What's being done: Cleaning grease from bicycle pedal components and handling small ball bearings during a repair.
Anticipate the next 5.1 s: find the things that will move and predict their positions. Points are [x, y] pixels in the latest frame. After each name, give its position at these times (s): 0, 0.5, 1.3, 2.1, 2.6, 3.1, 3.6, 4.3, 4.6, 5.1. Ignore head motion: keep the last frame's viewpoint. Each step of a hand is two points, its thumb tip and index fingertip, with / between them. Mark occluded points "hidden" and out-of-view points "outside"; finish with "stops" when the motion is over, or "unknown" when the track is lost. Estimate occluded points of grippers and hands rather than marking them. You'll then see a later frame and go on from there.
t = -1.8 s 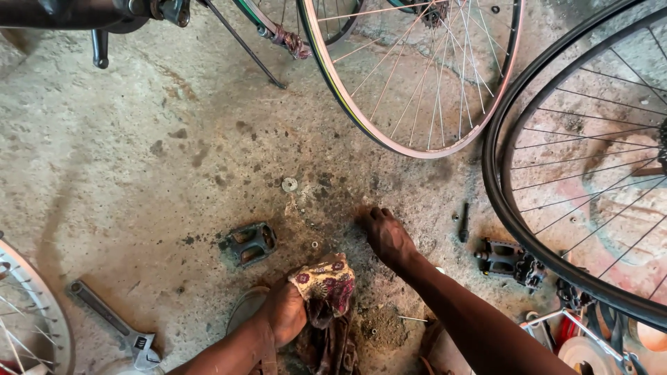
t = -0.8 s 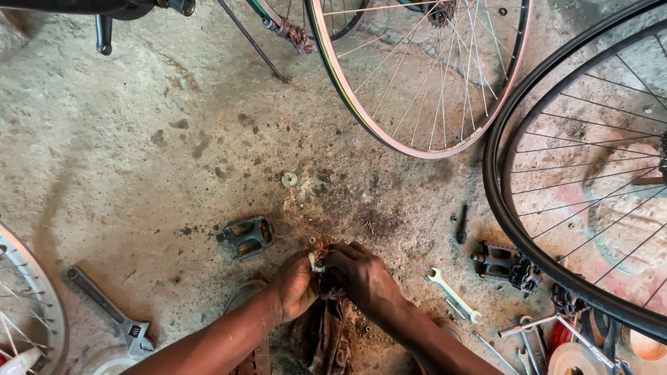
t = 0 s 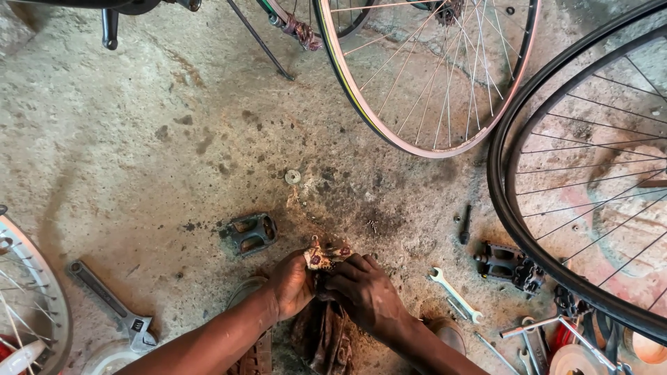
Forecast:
left hand: [322, 250]/[338, 256] [321, 259]/[333, 260] [318, 257]/[331, 259] [315, 254]/[331, 256] [315, 251]/[332, 255] [317, 251]/[332, 258] [315, 250]/[330, 259] [317, 257]/[315, 257] stops
right hand: [323, 295]/[327, 293] [373, 226]/[369, 222] [370, 221]/[362, 216] [366, 219]/[373, 227] [363, 208]/[360, 216] [351, 255]/[350, 256] [333, 274]/[332, 272] [384, 226]/[385, 227] [376, 219]/[375, 221] [378, 223]/[379, 227]

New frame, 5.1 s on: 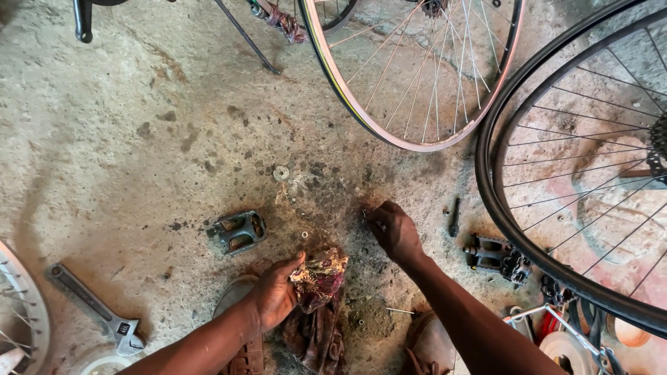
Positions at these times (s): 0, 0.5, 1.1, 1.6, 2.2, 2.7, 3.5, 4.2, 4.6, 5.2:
left hand: [303, 257]/[303, 257] [305, 258]/[309, 258] [306, 260]/[319, 263] [306, 262]/[320, 261] [307, 261]/[319, 263] [306, 261]/[318, 260] [307, 261]/[318, 261] [308, 259]/[327, 264] [306, 261]/[320, 261] [310, 253]/[327, 257]
right hand: [368, 221]/[370, 224] [388, 222]/[381, 226] [381, 222]/[372, 222] [374, 226]/[370, 225] [371, 208]/[362, 209] [371, 212]/[367, 211] [365, 215]/[356, 210] [351, 218]/[345, 214] [352, 214]/[346, 221] [341, 258]/[337, 259]

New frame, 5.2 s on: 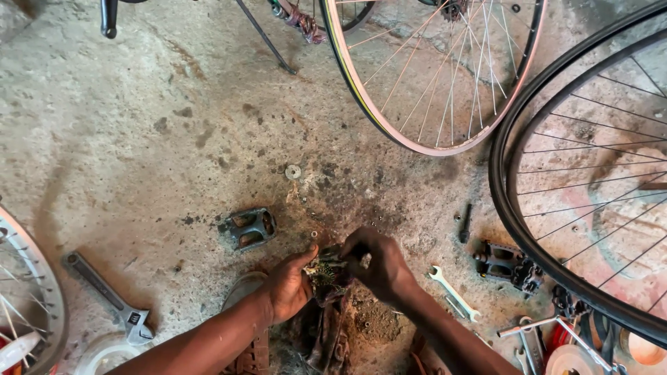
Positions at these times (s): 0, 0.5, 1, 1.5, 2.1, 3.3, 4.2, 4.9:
left hand: [318, 250]/[334, 254] [314, 248]/[330, 254] [315, 261]/[315, 252] [314, 258]/[314, 253] [314, 260]/[316, 255] [314, 261]/[314, 256] stops
right hand: [348, 256]/[345, 256] [334, 270]/[332, 267] [380, 216]/[375, 212] [393, 221]/[392, 223] [380, 214]/[365, 207] [365, 217]/[367, 221] [381, 213]/[366, 217] [365, 217]/[362, 218]

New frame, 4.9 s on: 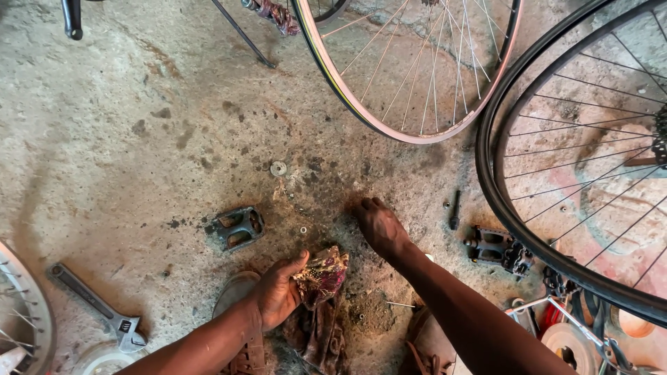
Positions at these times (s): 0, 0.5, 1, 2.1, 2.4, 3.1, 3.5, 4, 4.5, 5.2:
greasy maroon and yellow patterned rag: [321, 288] [320, 287] [322, 287] [323, 286] [321, 286] [322, 286] [318, 294] [318, 292] [316, 295] outside
left hand: [307, 262]/[311, 254] [307, 258]/[323, 258] [307, 260]/[306, 253] [306, 260]/[309, 253] [303, 258]/[311, 251] [302, 260]/[306, 253] [306, 254]/[320, 254] [300, 250]/[318, 254] [324, 284]/[334, 259] [305, 369]/[303, 333]
right hand: [357, 212]/[354, 212] [354, 213]/[348, 210] [352, 210]/[348, 209] [372, 208]/[365, 207] [367, 208]/[364, 209] [365, 209]/[368, 217] [319, 271]/[319, 254] [318, 292]/[320, 292] [334, 271]/[337, 277] outside/[347, 374]

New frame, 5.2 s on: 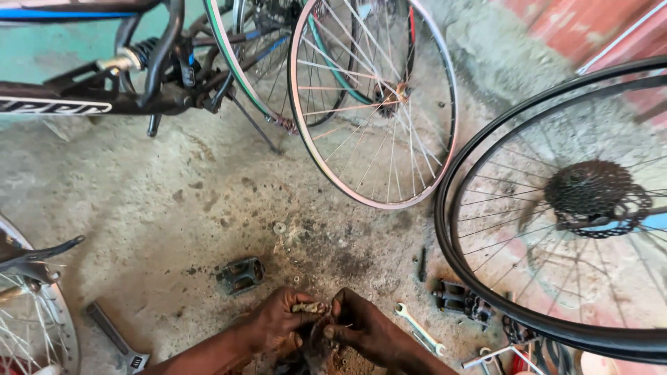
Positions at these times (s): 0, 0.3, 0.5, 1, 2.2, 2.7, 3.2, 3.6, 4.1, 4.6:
greasy maroon and yellow patterned rag: [315, 328] [330, 362] [350, 341] [374, 300] [383, 285] [397, 279] [387, 301] [372, 295] [378, 278] [388, 293]
left hand: [313, 324]/[311, 310] [341, 344]/[341, 337] [350, 300]/[361, 272] [358, 276]/[334, 230] [358, 256]/[362, 256] [361, 262]/[391, 229] [387, 260]/[391, 243] [369, 242]/[366, 243] [375, 229]/[379, 220] [386, 204]/[391, 231]
right hand: [328, 331]/[336, 320] outside/[323, 360] outside/[350, 323] [355, 348]/[360, 285] [386, 286]/[385, 277] [391, 271]/[399, 262] [395, 259]/[389, 247] [371, 254]/[361, 230] [385, 224]/[378, 218] [410, 222]/[396, 216]

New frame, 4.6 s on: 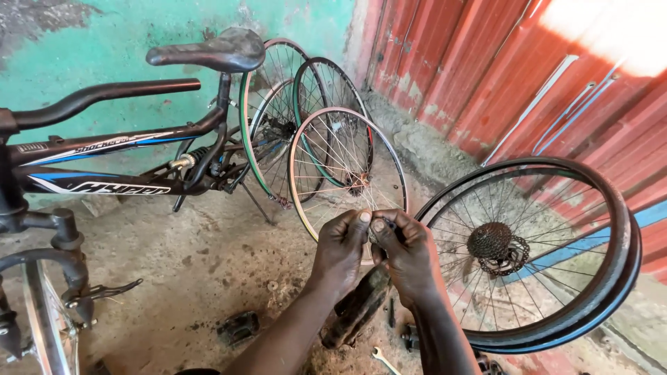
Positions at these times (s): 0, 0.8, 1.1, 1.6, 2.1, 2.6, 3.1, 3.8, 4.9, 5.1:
greasy maroon and yellow patterned rag: [367, 281] [385, 289] [356, 229] [340, 224] [373, 234] [389, 241] [376, 244] [374, 246] [384, 237] [379, 235]
left hand: [362, 215]/[366, 235] [394, 223]/[396, 230] [345, 218]/[358, 217] [322, 201]/[340, 202] [352, 210]/[357, 212] [372, 222]/[377, 223] [364, 223]/[370, 233] [372, 223]/[372, 229] [375, 219]/[379, 227] [364, 212]/[371, 222]
right hand: [378, 223]/[368, 220] [402, 234]/[395, 223] [370, 243]/[359, 215] [353, 239]/[352, 261] [361, 239]/[390, 210] [392, 224]/[386, 202] [375, 237]/[366, 216] [378, 235]/[372, 214] [392, 222]/[377, 208] [384, 224]/[369, 204]

